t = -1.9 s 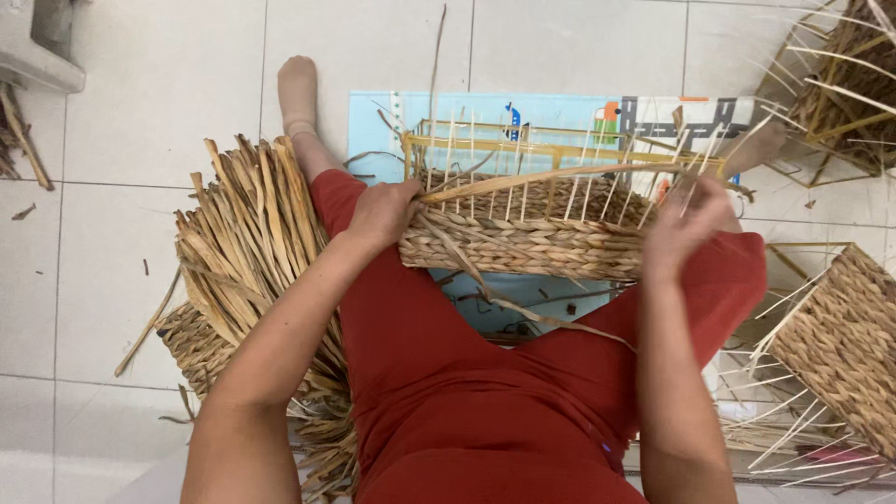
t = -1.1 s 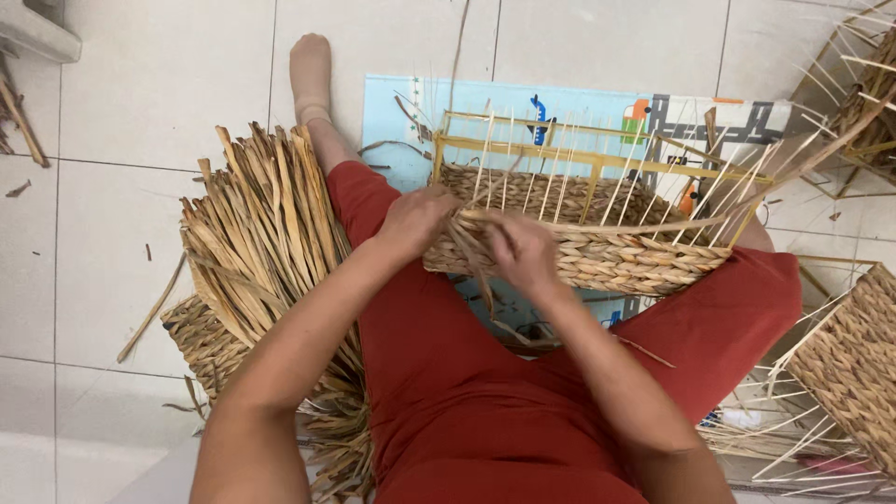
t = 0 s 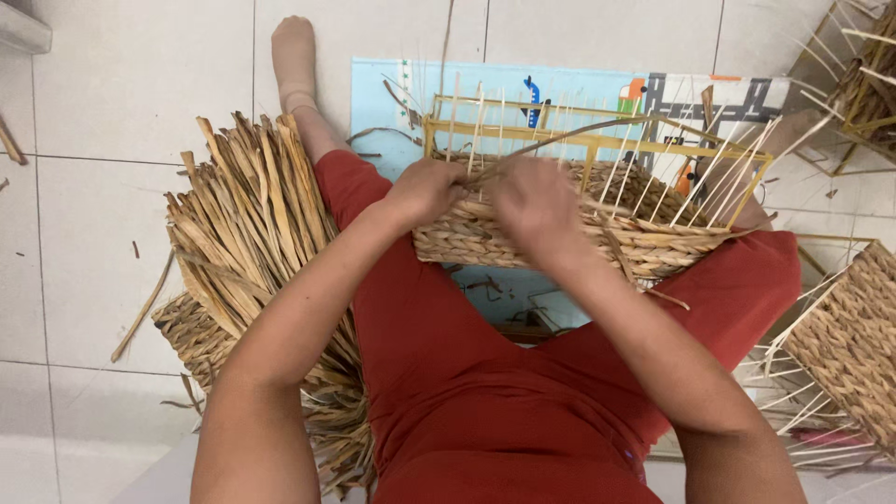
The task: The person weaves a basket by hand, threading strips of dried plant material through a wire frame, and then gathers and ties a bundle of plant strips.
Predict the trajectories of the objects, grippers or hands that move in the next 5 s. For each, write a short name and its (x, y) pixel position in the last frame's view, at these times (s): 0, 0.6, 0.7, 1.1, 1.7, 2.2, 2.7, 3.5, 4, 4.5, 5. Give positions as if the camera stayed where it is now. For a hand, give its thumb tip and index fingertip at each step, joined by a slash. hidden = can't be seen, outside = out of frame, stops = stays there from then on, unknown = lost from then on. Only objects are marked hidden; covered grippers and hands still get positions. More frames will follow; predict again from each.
long dried plant strip: (637, 224) (619, 265) (620, 249) (637, 264) (639, 257) (549, 215) (592, 188) (625, 233) (634, 219) (643, 228) (670, 280)
thin dried plant strip: (588, 129) (542, 257) (545, 186) (573, 146) hidden hidden (645, 225) (525, 273) (542, 251) (559, 227) (577, 202)
left hand: (464, 195)/(466, 187) (461, 197)/(466, 191) (463, 197)/(463, 186) (464, 197)/(458, 196) (465, 199)/(468, 198) (468, 205)/(469, 199) (471, 212)/(464, 201) (475, 197)/(468, 196) (480, 200)/(481, 194) (489, 207)/(481, 203) (494, 200)/(495, 189)
right hand: (496, 183)/(497, 186) (478, 236)/(463, 219) (495, 231)/(495, 196) (505, 210)/(503, 196) (502, 231)/(503, 222) (559, 228)/(579, 198) (483, 202)/(482, 195) (521, 216)/(519, 206) (503, 229)/(511, 220) (504, 204)/(502, 194) (523, 225)/(520, 207)

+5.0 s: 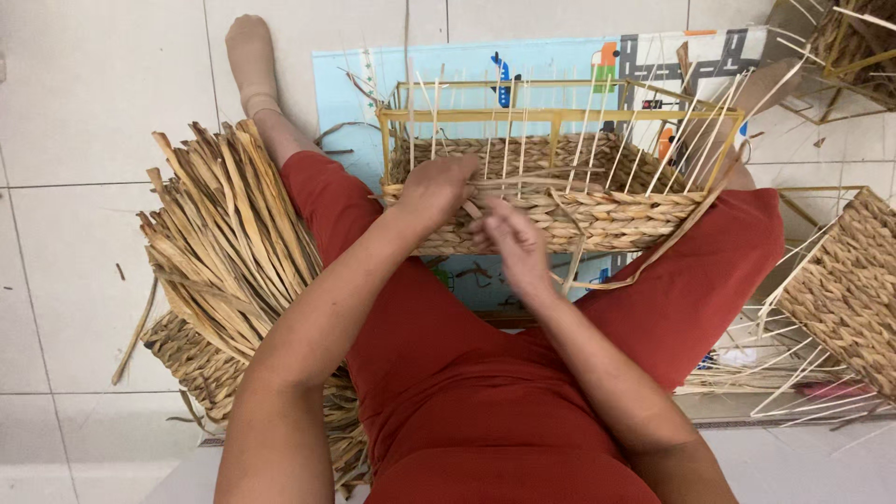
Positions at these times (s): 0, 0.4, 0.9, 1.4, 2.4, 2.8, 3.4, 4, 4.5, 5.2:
partly woven wire-frame basket: (554, 171) (556, 175) (549, 177) (550, 175) (541, 179) (539, 175) (539, 177) (541, 181) (536, 177) (530, 177)
long dried plant strip: (651, 255) (670, 243) (672, 239) (542, 237) (633, 203) (631, 199) (638, 196) (673, 230) (596, 287) (601, 143)
thin dried plant strip: (553, 183) hidden hidden hidden hidden hidden hidden (591, 152) hidden hidden
left hand: (468, 188)/(469, 176) (465, 189)/(460, 192) (470, 195)/(477, 187) (475, 198)/(469, 195) (479, 197)/(465, 206) (468, 205)/(473, 201) (494, 195)/(485, 197) (489, 195)/(481, 198) (485, 198)/(479, 204) (500, 195)/(490, 201)
right hand: (499, 211)/(495, 193) (508, 200)/(501, 188) (496, 220)/(507, 211) (479, 182)/(484, 171) (527, 195)/(532, 192) (507, 220)/(515, 215) (527, 183)/(545, 192) (521, 189)/(506, 207) (531, 208)/(533, 192) (524, 191)/(531, 199)

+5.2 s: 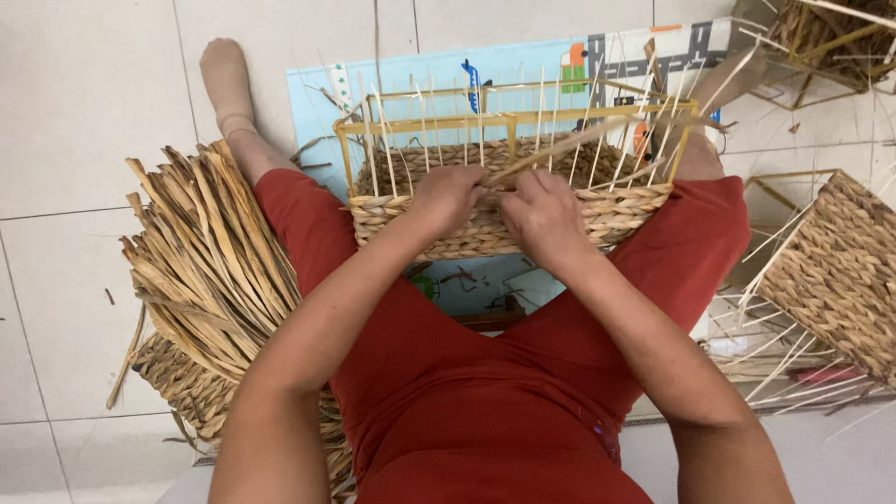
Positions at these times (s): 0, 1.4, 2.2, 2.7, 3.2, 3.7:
long dried plant strip: (581, 139) (618, 198) (616, 246) (583, 278) (575, 272) (562, 277)
thin dried plant strip: hidden hidden (573, 147) (573, 149) (513, 122) (501, 127)
left hand: (485, 195)/(475, 202) (498, 197)/(493, 193) (501, 190)/(493, 190) (492, 194)/(497, 193) (503, 188)/(493, 199) (500, 184)/(492, 186)
right hand: (506, 190)/(514, 198) (519, 203)/(534, 199) (505, 243)/(517, 246) (517, 166)/(519, 158) (517, 197)/(528, 193) (519, 189)/(525, 192)

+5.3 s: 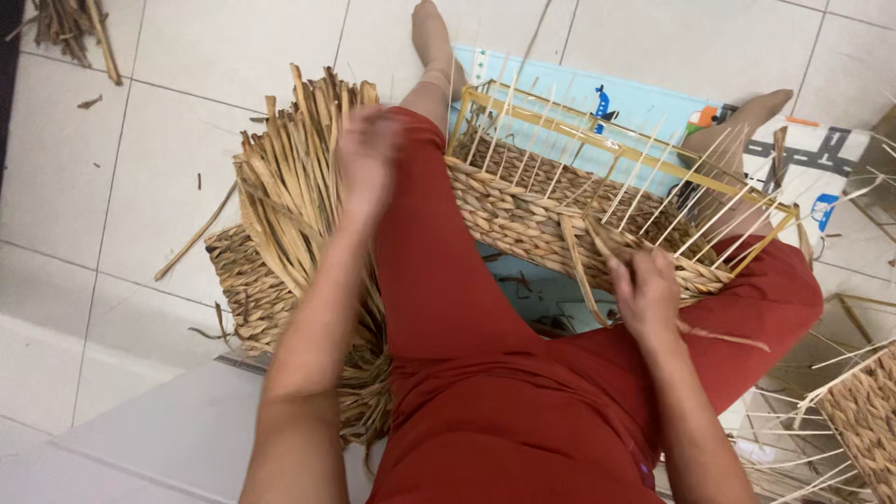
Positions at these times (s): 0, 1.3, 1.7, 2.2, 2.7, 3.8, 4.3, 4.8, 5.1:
partly woven wire-frame basket: (602, 196) (602, 196) (602, 196) (632, 200) (599, 191) stops
wide dried plant strip: hidden (558, 133) (732, 262) (719, 341) (689, 315) (694, 317) (678, 275) (759, 229) (629, 297)
left hand: (390, 120)/(389, 113) (552, 209)/(556, 194) (527, 147)/(533, 149) (626, 219)/(620, 222) (565, 200)/(572, 198) (591, 200)/(588, 205) (592, 219)/(584, 221) (590, 208)/(586, 208) (589, 221)/(584, 215)
right hand: (608, 265)/(619, 266) (558, 294)/(558, 273) (810, 322)/(815, 306) (630, 244)/(635, 239) (586, 214)/(597, 222) (586, 229)/(602, 228) (669, 222)/(669, 209) (631, 219)/(605, 225) (654, 233)/(658, 214)

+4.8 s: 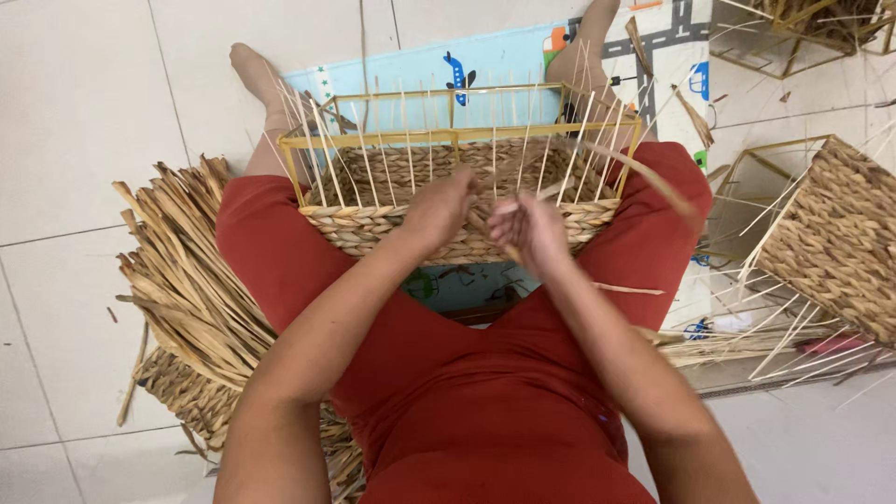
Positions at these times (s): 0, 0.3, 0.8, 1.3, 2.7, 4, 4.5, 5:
partly woven wire-frame basket: (459, 179) (458, 180) (464, 176) (469, 178) (436, 173) (424, 174) stops
wide dried plant strip: (623, 161) (541, 264) (556, 262) (598, 192) (524, 220) (546, 234) (574, 245) (580, 167)
left hand: (471, 195)/(469, 197) (480, 206)/(472, 202) (489, 197)/(485, 198) (488, 202)/(487, 202) (467, 193)/(459, 195) (482, 187)/(476, 198) (490, 181)/(487, 182) (497, 190)/(491, 199)
right hand: (513, 192)/(492, 206) (534, 199)/(531, 180) (520, 238)/(526, 228) (508, 203)/(508, 211) (524, 221)/(533, 221) (566, 188)/(599, 137) (543, 220)/(556, 211) (521, 194)/(520, 187)

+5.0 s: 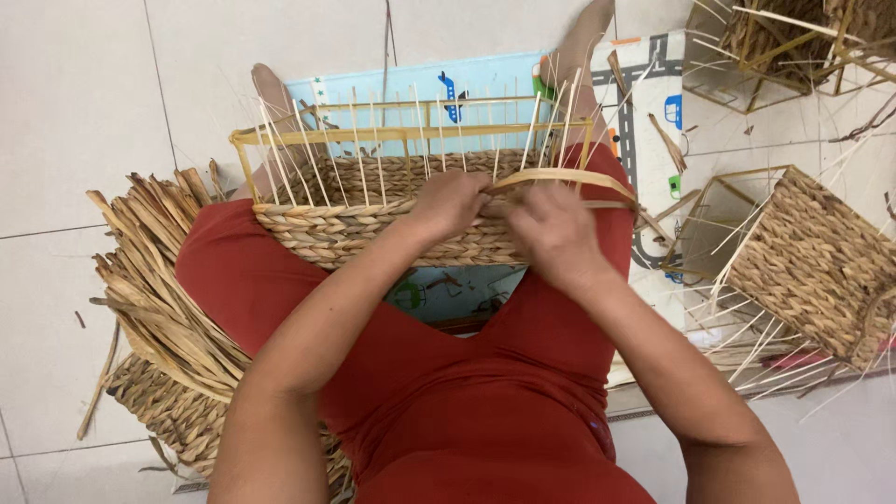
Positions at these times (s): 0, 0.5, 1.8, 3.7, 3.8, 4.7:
partly woven wire-frame basket: (413, 185) (419, 180) (407, 182) (430, 183) (427, 175) (429, 171)
wide dried plant strip: (567, 175) (574, 172) (602, 176) (566, 248) (566, 248) (536, 221)
left hand: (486, 197)/(480, 206) (493, 191)/(492, 202) (498, 195)/(491, 205) (323, 159)/(330, 133) (158, 216)/(156, 206) (193, 275)/(202, 280)
right hand: (511, 201)/(510, 194) (527, 204)/(504, 212) (525, 185)/(517, 167) (549, 209)/(567, 210) (559, 206)/(579, 202) (533, 208)/(536, 205)

